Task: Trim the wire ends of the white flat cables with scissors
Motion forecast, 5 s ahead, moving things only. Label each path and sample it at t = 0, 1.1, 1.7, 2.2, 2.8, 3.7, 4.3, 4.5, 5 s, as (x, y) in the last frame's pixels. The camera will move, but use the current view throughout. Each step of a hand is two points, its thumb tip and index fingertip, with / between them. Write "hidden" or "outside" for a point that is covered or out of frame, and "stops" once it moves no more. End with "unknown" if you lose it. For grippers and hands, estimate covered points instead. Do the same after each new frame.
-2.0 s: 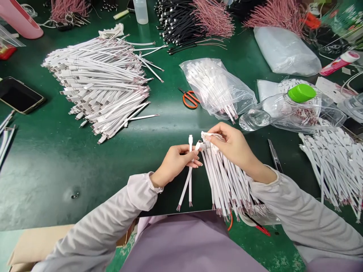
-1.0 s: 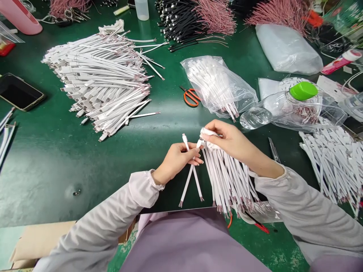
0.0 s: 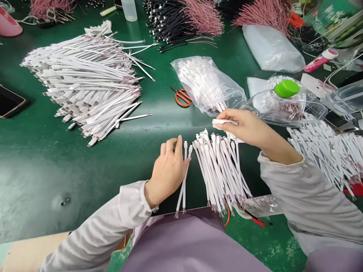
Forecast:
white wiping cloth: (226, 125) (217, 121) (213, 120) (213, 126) (233, 114) (234, 122) (229, 126) (237, 116) (246, 126)
left hand: (187, 157)/(183, 139) (209, 136)/(205, 125) (204, 133)/(202, 120) (204, 131)/(209, 116) (202, 135)/(200, 125) (227, 134)/(219, 130) (231, 137)/(221, 139) (226, 134)/(221, 136) (221, 134)/(211, 124)
right hand: (215, 124)/(217, 126) (210, 122)/(210, 123) (210, 122)/(208, 122) (211, 132)/(209, 131) (230, 116)/(225, 111) (226, 124)/(225, 125) (225, 127)/(222, 129) (225, 119)/(226, 121) (235, 123)/(237, 124)

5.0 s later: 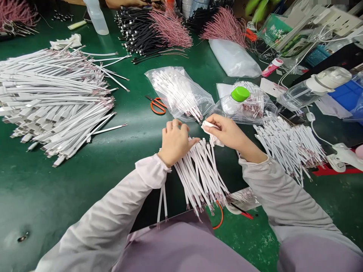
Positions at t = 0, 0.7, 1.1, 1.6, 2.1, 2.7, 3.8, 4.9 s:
white wiping cloth: (211, 130) (217, 133) (209, 134) (208, 137) (210, 138) (237, 141) stops
bundle of white flat cables: (200, 174) (200, 174) (200, 174) (200, 174) (200, 174) (200, 174) (195, 167) (194, 166)
left hand: (196, 139)/(187, 130) (211, 137)/(208, 138) (216, 145)/(210, 145) (213, 146)/(211, 149) (212, 145)/(212, 152) (157, 167)/(166, 156) (220, 205)/(219, 173) (221, 204)/(219, 173)
right hand: (205, 128)/(208, 129) (210, 127)/(212, 127) (205, 133)/(206, 136) (205, 136)/(207, 139) (205, 138)/(208, 141) (228, 146)/(228, 149) (216, 156)/(210, 153) (216, 157)/(209, 153)

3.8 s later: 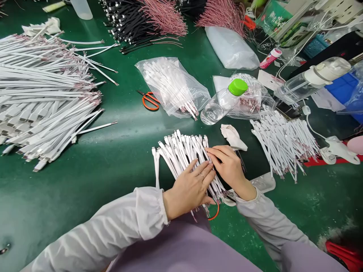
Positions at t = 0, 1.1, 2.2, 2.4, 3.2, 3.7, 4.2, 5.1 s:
orange-handled scissors: (149, 100) (149, 100) (149, 100) (149, 100) (149, 100) (149, 100) (149, 100) (144, 106)
pair of white flat cables: (157, 172) (157, 172) (175, 181) hidden hidden hidden hidden hidden
bundle of white flat cables: (190, 165) (189, 164) (188, 175) (194, 167) (207, 136) hidden hidden (170, 94)
bundle of white flat cables: hidden hidden hidden hidden hidden hidden (50, 124) outside
left hand: (215, 203)/(214, 171) (216, 202)/(215, 171) (160, 168)/(178, 161) (189, 152)/(201, 152) (180, 117)/(179, 90) (177, 112)/(174, 84) (72, 135)/(72, 116) (19, 111)/(15, 130)
right hand: (211, 153)/(205, 150) (211, 154)/(204, 150) (188, 159)/(193, 157) (190, 167)/(190, 162) (186, 127)/(188, 121) unknown

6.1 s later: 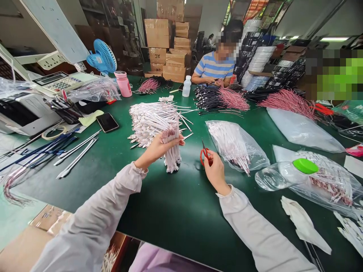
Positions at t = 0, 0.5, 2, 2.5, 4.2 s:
orange-handled scissors: (205, 154) (205, 154) (204, 158) (204, 158) (199, 161)
bundle of white flat cables: (171, 149) (176, 148) (184, 180) (186, 186) (186, 195)
single white flat cable: hidden hidden (196, 191) (201, 194) (210, 207)
left hand: (183, 138)/(184, 140) (189, 139)/(187, 141) (195, 162)/(193, 161) (202, 170)/(199, 173) (199, 168)/(198, 169)
right hand: (206, 158)/(207, 152) (207, 157)/(207, 152) (193, 180)/(200, 190) (200, 166)/(202, 160) (202, 163)/(203, 166)

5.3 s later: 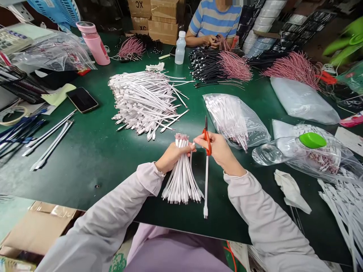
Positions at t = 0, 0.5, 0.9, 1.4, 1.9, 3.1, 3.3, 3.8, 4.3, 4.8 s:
orange-handled scissors: (207, 139) (207, 148) (209, 147) (208, 147) (210, 147) (209, 148) (207, 148) (211, 148) (212, 148) (209, 142)
right hand: (193, 139)/(197, 142) (214, 147)/(208, 144) (214, 145)/(210, 141) (214, 146)/(208, 141) (216, 147)/(210, 141) (211, 146)/(206, 145) (210, 149)/(203, 143) (202, 149)/(197, 143) (202, 149)/(199, 145) (197, 143)/(201, 147)

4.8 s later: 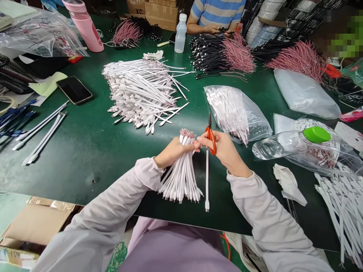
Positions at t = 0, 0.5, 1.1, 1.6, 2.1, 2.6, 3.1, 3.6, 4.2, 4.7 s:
orange-handled scissors: (210, 136) (217, 154) (219, 153) (219, 152) (216, 146) (215, 143) (215, 145) (209, 147) (210, 145) (215, 138)
single white flat cable: hidden hidden hidden hidden (195, 169) (199, 166) (203, 169) (205, 173) stops
right hand: (198, 137)/(201, 142) (213, 154)/(220, 159) (218, 155)/(226, 159) (219, 153)/(228, 157) (202, 149)/(205, 152) (207, 142)/(206, 141) (211, 142)/(203, 134) (208, 144)/(200, 143) (207, 145)/(198, 140) (201, 140)/(205, 144)

